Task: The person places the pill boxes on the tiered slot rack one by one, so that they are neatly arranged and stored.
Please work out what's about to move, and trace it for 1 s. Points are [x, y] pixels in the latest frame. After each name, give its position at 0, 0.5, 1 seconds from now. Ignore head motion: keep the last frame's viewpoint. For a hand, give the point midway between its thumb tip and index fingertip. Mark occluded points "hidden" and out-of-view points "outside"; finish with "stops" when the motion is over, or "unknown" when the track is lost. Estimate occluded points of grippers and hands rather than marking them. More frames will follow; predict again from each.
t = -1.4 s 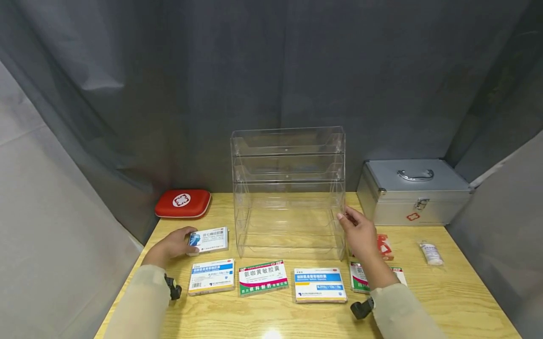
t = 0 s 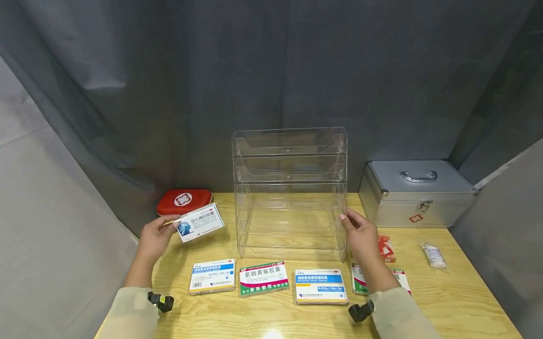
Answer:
white pill box with blue head picture: [200, 222] [198, 184] [241, 140]
left hand: [190, 219] [186, 184] [225, 141]

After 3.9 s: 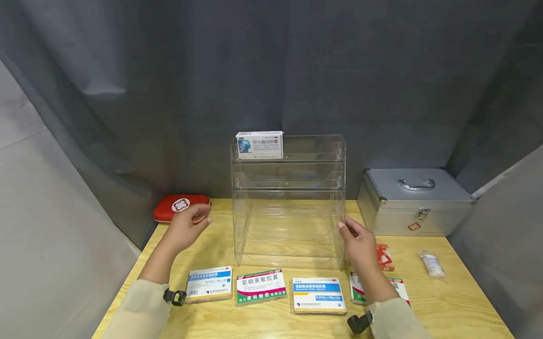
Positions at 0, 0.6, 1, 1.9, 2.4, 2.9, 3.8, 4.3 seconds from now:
blue, white and yellow pill box: [209, 284] [209, 284] [208, 284] [205, 265] [202, 260] [201, 253] [221, 174] [273, 150]
left hand: [221, 213] [216, 264] [212, 277] [207, 263] [198, 252] [194, 246] [210, 179] [260, 154]

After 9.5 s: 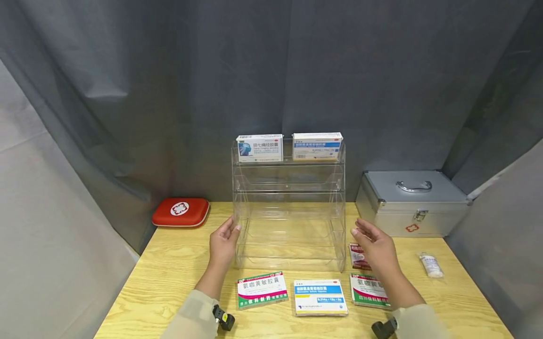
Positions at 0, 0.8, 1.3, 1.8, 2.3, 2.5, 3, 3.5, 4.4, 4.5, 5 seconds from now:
red pill box: [361, 257] [371, 257] [373, 257] [374, 256] [389, 228] [388, 215] [343, 190] [312, 171] [275, 175] [272, 175] [263, 178]
right hand: [361, 222] [385, 249] [386, 251] [394, 246] [415, 226] [416, 215] [371, 185] [337, 161] [298, 165] [294, 166] [286, 169]

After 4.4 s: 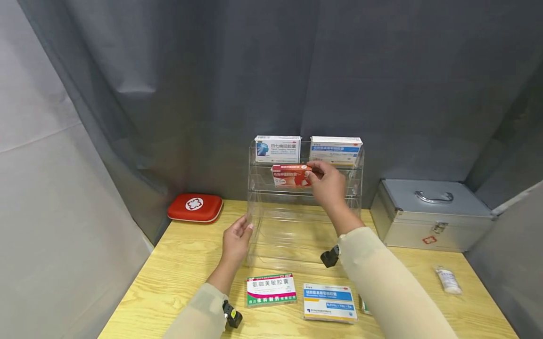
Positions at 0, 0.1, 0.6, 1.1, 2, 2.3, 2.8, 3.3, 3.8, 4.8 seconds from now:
red pill box: [291, 176] [288, 176] [279, 179] stops
green, white and magenta pill box: [366, 306] [366, 306] [366, 306] [366, 306] [366, 306] [366, 306] [366, 306] [393, 302] [394, 293] [401, 264]
right hand: [314, 168] [311, 168] [302, 171] [301, 171] [380, 232] [404, 267] [414, 291] [409, 297] [413, 292] [431, 260]

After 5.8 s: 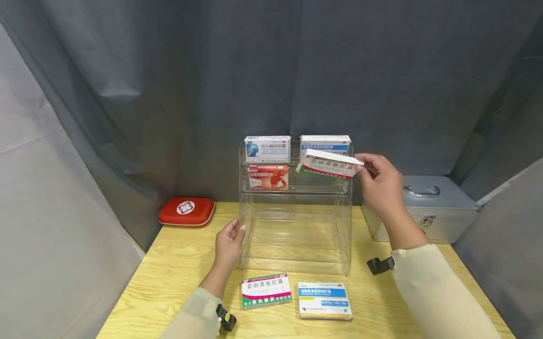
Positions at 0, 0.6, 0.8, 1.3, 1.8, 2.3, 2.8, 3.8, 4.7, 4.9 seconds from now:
green, white and magenta pill box: [329, 165] [319, 170] [318, 174] [316, 176] stops
blue, white and yellow pill box: [325, 300] [325, 300] [325, 300] [325, 300] [325, 300] [325, 300] [325, 300] [325, 300] [334, 293] [335, 292]
right hand: [361, 162] [345, 160] [344, 162] [342, 167] [344, 172] [343, 172] [340, 238] [341, 297] [356, 285] [358, 283]

